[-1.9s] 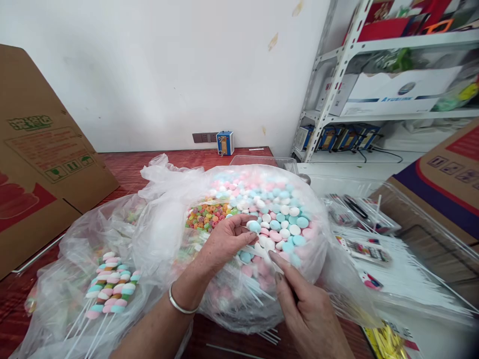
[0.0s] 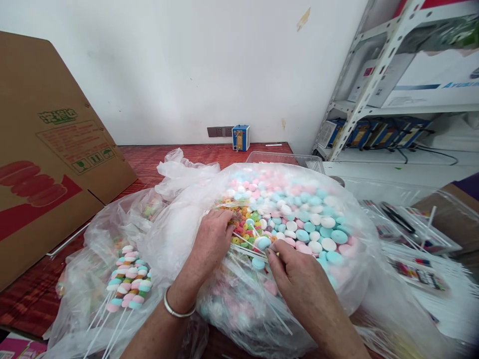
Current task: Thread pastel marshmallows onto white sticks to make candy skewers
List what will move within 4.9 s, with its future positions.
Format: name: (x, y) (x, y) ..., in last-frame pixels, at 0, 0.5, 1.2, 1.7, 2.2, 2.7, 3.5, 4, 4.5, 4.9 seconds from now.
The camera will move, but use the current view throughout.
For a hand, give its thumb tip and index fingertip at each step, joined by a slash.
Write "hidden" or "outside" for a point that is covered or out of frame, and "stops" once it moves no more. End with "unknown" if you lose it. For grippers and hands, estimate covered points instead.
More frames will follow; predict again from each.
white skewer stick: (267, 249) (260, 252) (261, 254) (255, 248) (248, 233) (250, 233) (338, 274) (334, 277) (337, 277) (334, 262)
blue and white marshmallow: (263, 242) (255, 247) (256, 248) (251, 241) (245, 227) (247, 226) (334, 264) (326, 266) (334, 263) (333, 244)
orange gummy ring: hidden hidden (245, 231) (245, 232) (244, 225) (242, 218) (328, 251) (323, 254) (330, 251) (333, 233)
blue and white marshmallow: hidden hidden hidden hidden hidden hidden hidden hidden (291, 225) (302, 243)
left hand: (232, 224)/(238, 223) (237, 224)/(241, 221) (243, 232)/(248, 229) (246, 234)/(247, 230) (231, 213)/(239, 212) (238, 216)/(242, 211) (295, 234)/(308, 234) (282, 224)/(295, 221) (289, 231)/(298, 226) (313, 253)/(306, 236)
right hand: (271, 252)/(273, 265) (264, 254)/(268, 271) (265, 255)/(271, 276) (258, 247)/(260, 264) (253, 233)/(251, 244) (254, 237)/(254, 247) (331, 280)/(322, 283) (330, 280)/(328, 298) (331, 277)/(324, 285) (316, 253)/(312, 251)

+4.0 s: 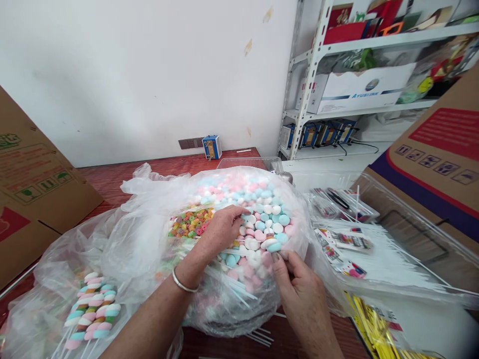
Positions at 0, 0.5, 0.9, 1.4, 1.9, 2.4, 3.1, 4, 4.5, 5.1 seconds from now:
white skewer stick: (278, 253) (280, 252) (276, 240) (269, 237) (254, 262) (251, 260) (251, 255) (224, 249) (224, 248) (230, 244)
blue and white marshmallow: (273, 245) (278, 241) (275, 226) (269, 227) (249, 255) (248, 253) (249, 245) (220, 243) (221, 241) (225, 237)
orange gummy ring: (270, 236) (274, 233) (274, 217) (268, 218) (244, 244) (244, 243) (245, 237) (216, 236) (217, 234) (223, 230)
blue and white marshmallow: hidden (248, 218) (251, 230) (253, 235) (233, 221) (234, 224) (240, 230) (213, 230) (215, 228) (222, 222)
left hand: (241, 219)/(252, 214) (247, 224)/(254, 218) (257, 236)/(256, 224) (257, 243)/(256, 222) (240, 228)/(239, 215) (238, 231)/(239, 218) (241, 236)/(246, 223) (206, 220)/(209, 216) (209, 218)/(211, 216) (209, 219)/(217, 217)
right hand: (274, 256)/(277, 272) (273, 253)/(273, 262) (262, 235)/(262, 236) (257, 235)/(252, 240) (249, 262)/(241, 278) (247, 258)/(241, 274) (245, 251)/(246, 265) (224, 252)/(228, 269) (224, 252)/(220, 263) (229, 253)/(224, 247)

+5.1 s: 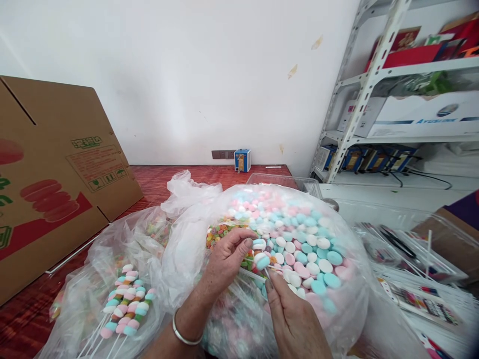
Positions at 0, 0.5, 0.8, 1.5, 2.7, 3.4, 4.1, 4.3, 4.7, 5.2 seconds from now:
white skewer stick: (266, 271) (266, 261) (281, 265) (276, 284) (280, 289) (281, 290) (275, 291) (273, 290) (272, 289) (297, 250)
blue and white marshmallow: (262, 261) (261, 250) (278, 254) (271, 273) (273, 277) (275, 277) (270, 276) (270, 279) (270, 279) (292, 242)
orange gummy ring: (260, 253) (259, 243) (261, 249) (267, 264) (269, 268) (270, 268) (266, 267) hidden hidden hidden
blue and white marshmallow: (259, 244) (258, 237) (272, 244) (263, 255) (265, 258) (267, 258) (263, 257) (265, 260) (268, 265) (283, 231)
orange gummy ring: hidden hidden hidden hidden hidden (246, 229) (260, 247) (264, 243) (270, 234) (277, 226)
left hand: (251, 240)/(258, 239) (250, 239)/(254, 225) (247, 244)/(252, 242) (248, 238)/(252, 242) (241, 239)/(242, 247) (246, 232)/(249, 236) (263, 236)/(266, 242) (265, 240)/(276, 254) (263, 246)/(282, 262) (274, 247)/(283, 245)
right hand: (268, 283)/(258, 273) (268, 268)/(257, 275) (283, 275)/(273, 284) (277, 293)/(269, 305) (284, 298)/(273, 300) (286, 299)/(274, 300) (275, 305)/(264, 298) (275, 306)/(266, 285) (273, 292)/(264, 294) (305, 261)/(295, 260)

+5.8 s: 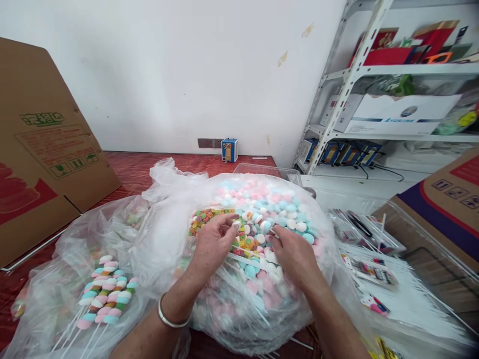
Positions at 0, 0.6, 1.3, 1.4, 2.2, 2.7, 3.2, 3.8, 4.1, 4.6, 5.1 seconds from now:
white skewer stick: (272, 233) (283, 238) (267, 271) (266, 272) (262, 270) (254, 266) (241, 277) (205, 302) (176, 310) (134, 322) (100, 332)
blue and white marshmallow: (266, 226) (283, 225) (261, 263) (261, 264) (258, 260) (252, 259) (236, 266) (204, 293) hidden hidden hidden
orange gummy ring: hidden (282, 216) (258, 254) (257, 254) (257, 252) hidden hidden hidden hidden hidden hidden
blue and white marshmallow: (257, 218) (283, 208) (255, 244) (255, 245) (257, 242) (247, 244) (230, 249) (196, 275) hidden hidden hidden
orange gummy ring: (271, 208) (283, 201) (250, 237) (250, 237) (254, 235) hidden hidden hidden hidden hidden hidden
pink and white marshmallow: (236, 223) (260, 238) (245, 223) (245, 224) (252, 228) (243, 228) (220, 232) (184, 256) (147, 258) (107, 260) (114, 266)
white skewer stick: hidden hidden hidden hidden hidden hidden hidden hidden hidden (246, 242) (319, 312)
left hand: (240, 225)/(241, 219) (268, 244)/(267, 232) (251, 232)/(247, 217) (251, 233)/(247, 217) (257, 234)/(254, 225) (244, 223)/(249, 224) (221, 229)/(211, 204) (189, 258)/(168, 228) unknown
right hand: (272, 238)/(271, 244) (265, 234)/(267, 243) (265, 274)/(253, 286) (266, 273)/(254, 286) (258, 270)/(251, 283) (251, 272)/(241, 273) (246, 291)/(236, 277) (214, 311)/(201, 326) (205, 296)/(200, 299) (263, 250)/(260, 256) (297, 275)/(288, 264)

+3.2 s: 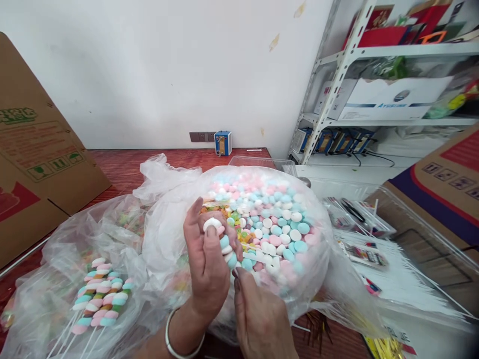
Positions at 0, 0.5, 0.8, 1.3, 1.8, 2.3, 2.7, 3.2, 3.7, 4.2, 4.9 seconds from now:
white skewer stick: (235, 272) (198, 300) (168, 311) (126, 325) (92, 337) (92, 337) (92, 337) (92, 337) (92, 337) hidden hidden
blue and white marshmallow: (231, 260) (198, 290) hidden hidden hidden hidden hidden hidden hidden hidden hidden
blue and white marshmallow: (225, 243) (189, 272) hidden hidden hidden hidden hidden hidden hidden hidden hidden
pink and white marshmallow: (213, 226) (176, 254) (139, 258) (98, 262) (105, 268) stops
white skewer stick: hidden hidden hidden (242, 234) (315, 298) (301, 256) (298, 253) (295, 253) (294, 255) (286, 255) (275, 256)
white marshmallow: hidden hidden hidden hidden hidden hidden hidden hidden (269, 220) (263, 217) (265, 230)
left hand: (213, 223)/(201, 198) (180, 256)/(154, 226) unknown
right hand: (242, 284)/(232, 270) (210, 306)/(198, 322) (201, 292)/(196, 295) (259, 241)/(256, 247) (293, 264)/(284, 254) (301, 262)/(307, 233) (301, 261)/(301, 237) (297, 263)/(292, 243) (295, 263)/(290, 243) (288, 267)/(280, 245) (277, 264)/(268, 247)

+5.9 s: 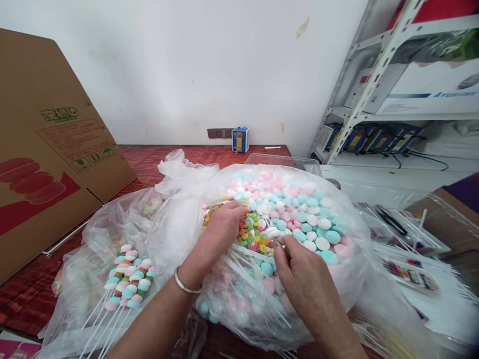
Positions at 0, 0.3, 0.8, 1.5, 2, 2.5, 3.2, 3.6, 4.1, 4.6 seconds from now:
white skewer stick: (278, 242) (270, 241) (268, 247) (286, 250) (282, 252) (275, 252) (272, 257) (279, 242) (262, 220) (281, 224)
white marshmallow: (272, 233) (265, 233) (264, 238) (282, 242) (277, 242) (271, 242) (269, 244) (275, 235) (257, 214) (277, 209)
yellow gummy ring: hidden hidden hidden hidden hidden (258, 220) (268, 234) (269, 230) (252, 210) (273, 202)
left hand: (240, 216)/(252, 215) (248, 211)/(251, 212) (256, 225)/(258, 220) (239, 212)/(249, 215) (244, 216)/(245, 221) (258, 219)/(255, 220) (268, 234)/(269, 233) (263, 230)/(269, 225) (244, 216)/(248, 217) (251, 218)/(251, 215)
right hand: (278, 244)/(281, 260) (271, 244)/(273, 258) (270, 249)/(275, 267) (286, 254)/(285, 269) (282, 254)/(284, 271) (278, 259)/(273, 267) (276, 267)/(265, 265) (281, 245)/(276, 255) (272, 229)/(261, 224) (267, 223)/(264, 230)

